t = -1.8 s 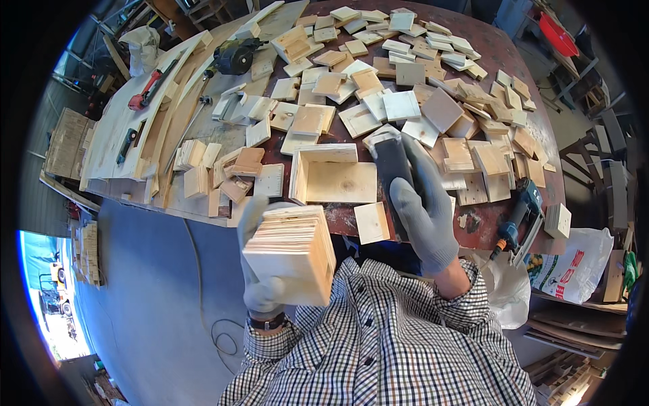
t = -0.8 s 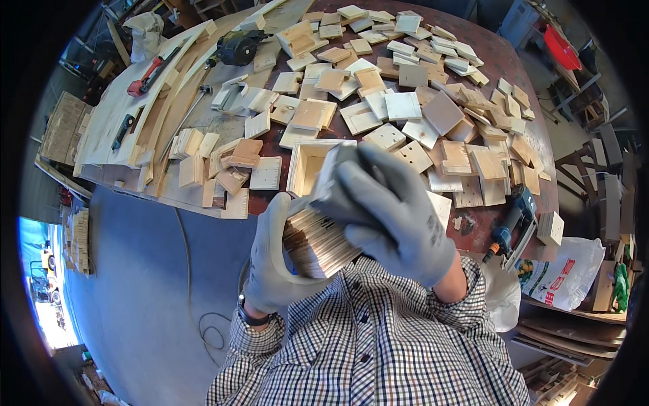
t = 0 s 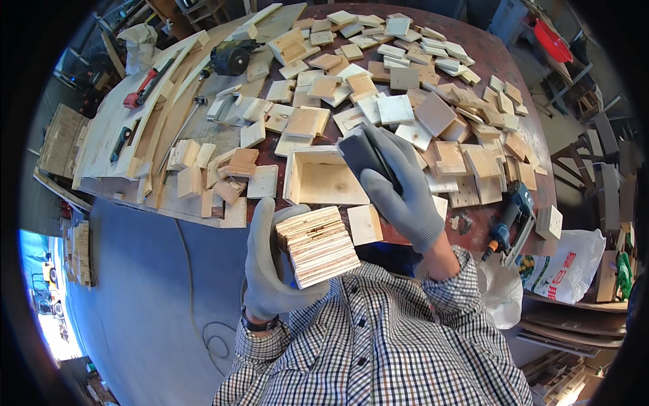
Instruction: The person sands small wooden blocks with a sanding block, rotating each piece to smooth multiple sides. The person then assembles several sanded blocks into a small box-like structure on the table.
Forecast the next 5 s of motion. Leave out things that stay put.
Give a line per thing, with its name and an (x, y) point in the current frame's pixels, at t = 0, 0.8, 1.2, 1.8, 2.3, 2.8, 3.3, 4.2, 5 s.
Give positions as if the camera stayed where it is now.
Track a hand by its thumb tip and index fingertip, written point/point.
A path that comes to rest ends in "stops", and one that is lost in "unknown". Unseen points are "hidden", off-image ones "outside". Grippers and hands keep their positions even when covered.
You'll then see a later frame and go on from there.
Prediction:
dark gray sanding block: (365, 160) (330, 201) (309, 211) (361, 177) (338, 192) (349, 188) (384, 198) (326, 187) (319, 173)
layered plywood cube with square hole: (315, 247) (289, 246) (274, 254) (289, 260) (294, 262) (292, 254) (275, 214) (289, 207) (298, 207)
left hand: (338, 284)/(265, 197) (262, 273)/(283, 198) (249, 268)/(283, 197) (237, 284)/(284, 193) (264, 292)/(284, 197) (245, 266)/(291, 198) (236, 226)/(270, 194) (251, 211)/(288, 183) (266, 208)/(306, 185)
right hand: (366, 175)/(371, 128) (333, 247)/(342, 180) (321, 259)/(319, 194) (360, 207)/(372, 144) (332, 219)/(343, 170) (354, 213)/(358, 151) (392, 216)/(393, 161) (323, 230)/(337, 168) (316, 217)/(318, 168)

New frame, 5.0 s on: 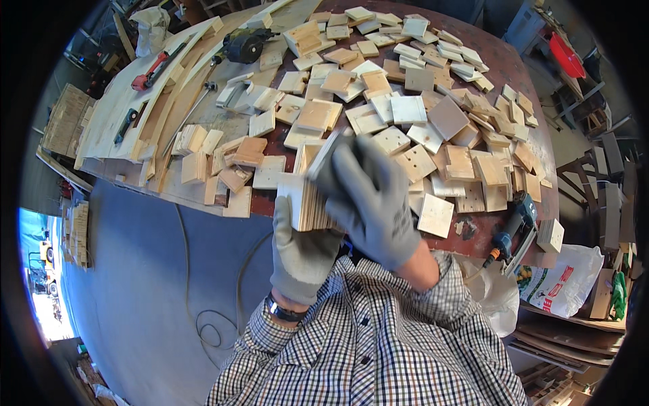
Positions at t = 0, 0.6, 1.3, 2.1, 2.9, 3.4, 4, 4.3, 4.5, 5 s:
dark gray sanding block: (333, 168) (378, 194) (355, 168) (484, 227) (470, 231) stops
layered plywood cube with square hole: (304, 201) (309, 223) (323, 224) (336, 220) (341, 224) (345, 212) (337, 207) (334, 210) (342, 214) (513, 301)
left hand: (272, 201)/(314, 180) (307, 257)/(278, 182) (332, 243)/(272, 189) (354, 247)/(294, 179) (356, 245)/(298, 181) (294, 199)/(334, 186) (284, 195)/(332, 186) (291, 217)/(317, 191) (310, 234)/(309, 190) (333, 227)/(335, 191)
right hand: (324, 213)/(329, 163) (385, 204)/(389, 155) (355, 196)/(364, 153) (476, 223)/(499, 222) (470, 222)/(498, 223) (374, 280)/(399, 196) (343, 272)/(379, 191) (340, 274)/(379, 189) (346, 262)/(380, 190) (502, 320)/(529, 295)

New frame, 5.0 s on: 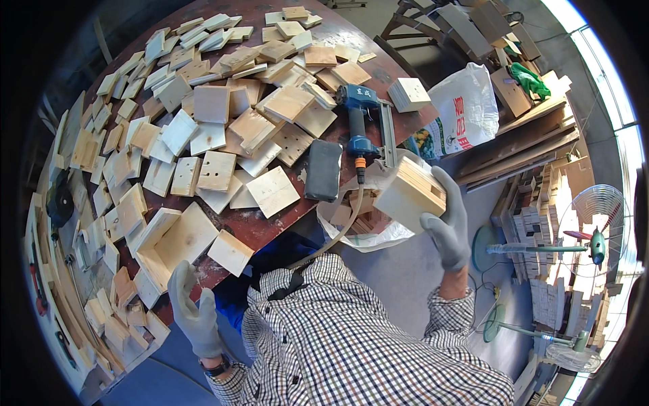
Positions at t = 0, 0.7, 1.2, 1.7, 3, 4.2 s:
dark gray sanding block: (323, 170) (323, 170) (323, 170) (322, 168) (234, 187) (267, 206)
layered plywood cube with square hole: (411, 195) (383, 211) hidden hidden hidden hidden
thick-layered wooden cube with square hole: hidden hidden (279, 248) (203, 285) (189, 293) (172, 280)
left hand: (206, 293)/(181, 266) (206, 310)/(178, 292) (251, 310)/(209, 202) (165, 343)/(163, 266) (152, 340)/(165, 256) (219, 293)/(134, 269)
right hand: (414, 224)/(425, 172) (390, 203)/(393, 198) (323, 205)/(269, 219) (304, 168)/(332, 144) (251, 233)/(230, 173) (280, 251)/(254, 177)

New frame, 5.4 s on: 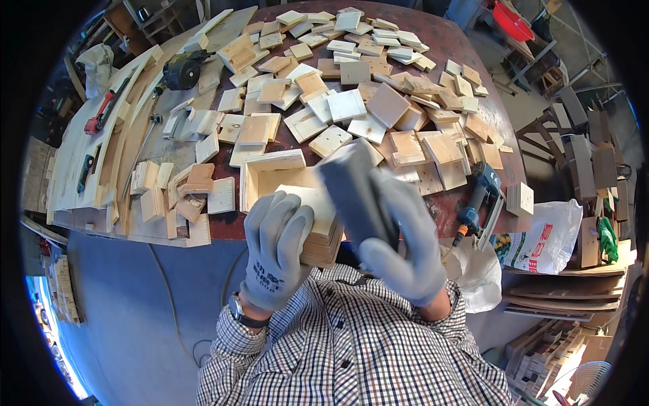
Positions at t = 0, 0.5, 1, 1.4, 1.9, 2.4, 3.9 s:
dark gray sanding block: (357, 201) (323, 218) (358, 177) (312, 209) (325, 184) (332, 186) (379, 187)
thick-layered wooden cube with square hole: (312, 225) (289, 238) (292, 214) (291, 224) (294, 224) (273, 221) (278, 223)
left hand: (313, 240)/(305, 211) (317, 236)/(276, 200) (315, 238)/(269, 183) (321, 233)/(288, 177) (313, 252)/(273, 192) (294, 244)/(251, 197) (288, 242)/(259, 193)
right hand: (366, 244)/(377, 176) (331, 272)/(334, 206) (379, 194)/(363, 156) (330, 246)/(325, 184) (332, 229)/(356, 153) (336, 226)/(385, 154) (424, 174)/(348, 168)

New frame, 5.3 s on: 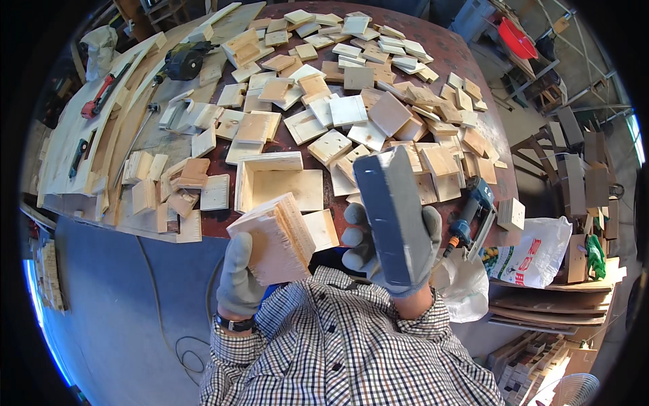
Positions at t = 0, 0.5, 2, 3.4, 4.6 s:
dark gray sanding block: (393, 215) (355, 215) (318, 165) (303, 182) (261, 240)
thick-layered wooden cube with square hole: (273, 240) (299, 219) (302, 231) (268, 201) (266, 196)
left hand: (248, 246)/(269, 213) (267, 223)/(273, 198) (284, 222)/(293, 199) (235, 201)/(271, 180) (224, 210)/(261, 184)
right hand: (435, 207)/(362, 191) (362, 244)/(374, 188) (324, 203)/(327, 145) (301, 220)/(298, 181) (281, 262)/(261, 244)

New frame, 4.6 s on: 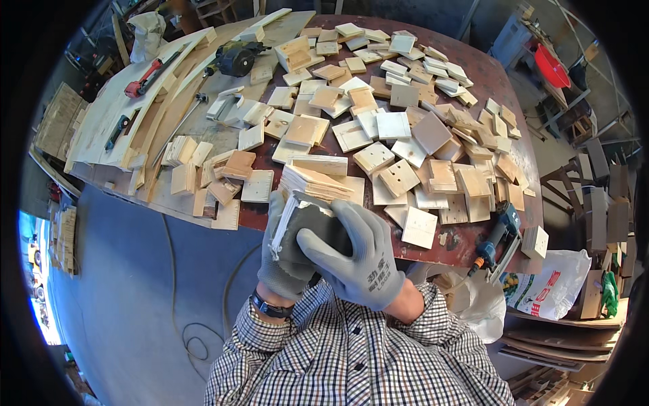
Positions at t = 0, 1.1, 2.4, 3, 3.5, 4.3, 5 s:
dark gray sanding block: (307, 231) (371, 219) (377, 244) (389, 209) (379, 208) (357, 220) (374, 181)
thick-layered wooden cube with square hole: (314, 193) (301, 202) (281, 207) (307, 206) (332, 235) (324, 214) (325, 214)
left hand: (273, 200)/(310, 182) (309, 230)/(274, 183) (240, 218)/(275, 201) (266, 214)/(299, 191) (335, 260)/(295, 193) (339, 241)/(304, 177) (329, 241)/(286, 179)
right hand: (321, 256)/(309, 234) (367, 245)/(381, 200) (382, 277)/(385, 226) (385, 234)/(402, 194) (382, 241)/(386, 185) (358, 260)/(364, 204) (371, 200)/(382, 165)

